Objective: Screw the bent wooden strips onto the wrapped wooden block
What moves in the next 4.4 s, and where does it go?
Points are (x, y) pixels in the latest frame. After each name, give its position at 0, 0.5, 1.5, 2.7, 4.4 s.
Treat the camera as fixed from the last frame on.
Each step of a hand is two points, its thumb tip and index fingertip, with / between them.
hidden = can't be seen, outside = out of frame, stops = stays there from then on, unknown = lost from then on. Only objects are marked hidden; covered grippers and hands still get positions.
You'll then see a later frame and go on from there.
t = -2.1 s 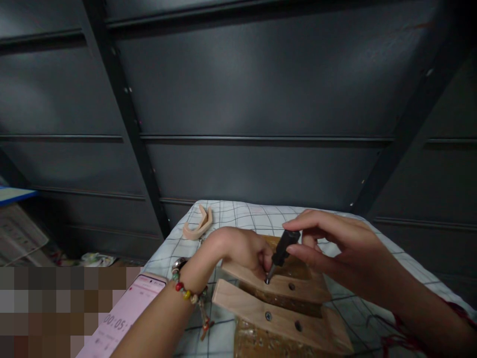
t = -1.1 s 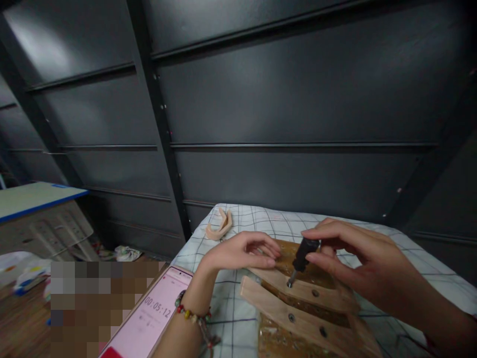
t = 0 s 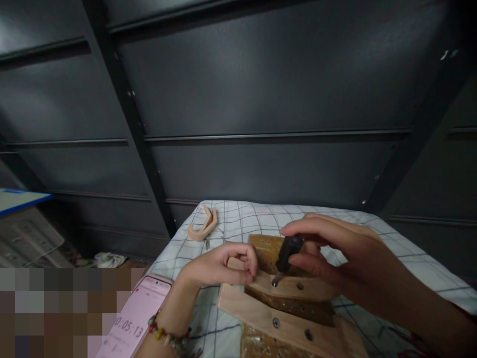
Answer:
left hand: (256, 284)/(251, 277) (255, 270)/(242, 274) (255, 278)/(264, 272) (264, 292)/(269, 276) (271, 283)/(262, 272)
right hand: (291, 251)/(281, 241) (291, 250)/(282, 242) (294, 251)/(281, 242) (295, 260)/(283, 245) (284, 243)/(276, 236)

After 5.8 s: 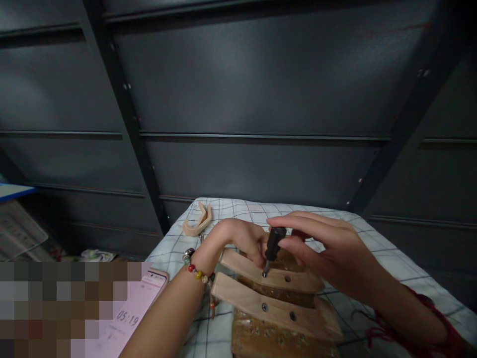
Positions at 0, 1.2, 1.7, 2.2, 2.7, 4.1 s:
left hand: (260, 271)/(264, 268) (261, 274)/(260, 269) (262, 274)/(265, 263) (262, 271)/(273, 264) (264, 271)/(273, 262) (261, 272)/(268, 265)
right hand: (283, 236)/(268, 229) (272, 244)/(272, 238) (283, 236)/(280, 228) (292, 233)/(279, 224) (285, 240)/(281, 233) (276, 237)/(279, 229)

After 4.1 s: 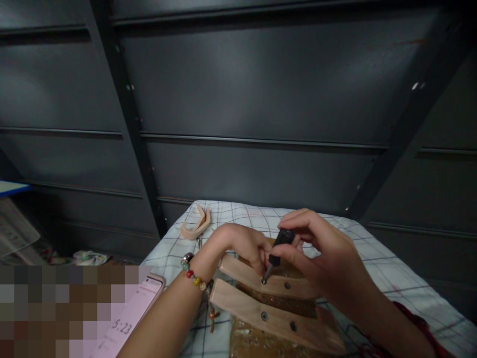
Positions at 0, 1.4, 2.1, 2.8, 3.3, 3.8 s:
right hand: (277, 243)/(281, 235) (277, 245)/(283, 236) (284, 246)/(280, 239) (285, 246)/(267, 235) (267, 258)/(273, 246) (279, 250)/(276, 239)

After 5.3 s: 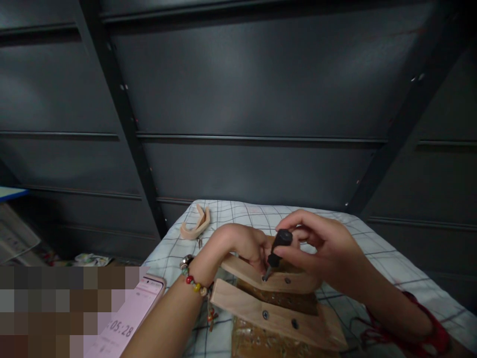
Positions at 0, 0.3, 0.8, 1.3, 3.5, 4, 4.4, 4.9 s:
right hand: (276, 248)/(278, 237) (276, 242)/(269, 233) (275, 243)/(275, 232) (276, 244)/(274, 230) (276, 242)/(281, 234) (285, 244)/(266, 231) (271, 250)/(269, 241) (274, 241)/(290, 243)

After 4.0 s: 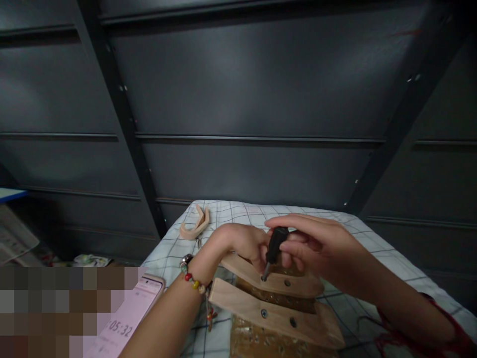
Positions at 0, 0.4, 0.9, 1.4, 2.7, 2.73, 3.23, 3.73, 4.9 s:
stubby black-handled screwdriver: (274, 249) (274, 250) (284, 250) (277, 249) (277, 252) (279, 253) (276, 249) (279, 250) (286, 255)
right hand: (282, 242)/(264, 229) (268, 249)/(267, 240) (272, 239)/(287, 242) (277, 245)/(270, 238) (283, 252)/(269, 242) (283, 252)/(274, 244) (279, 248)/(262, 233) (268, 248)/(270, 249) (278, 254)/(270, 243)

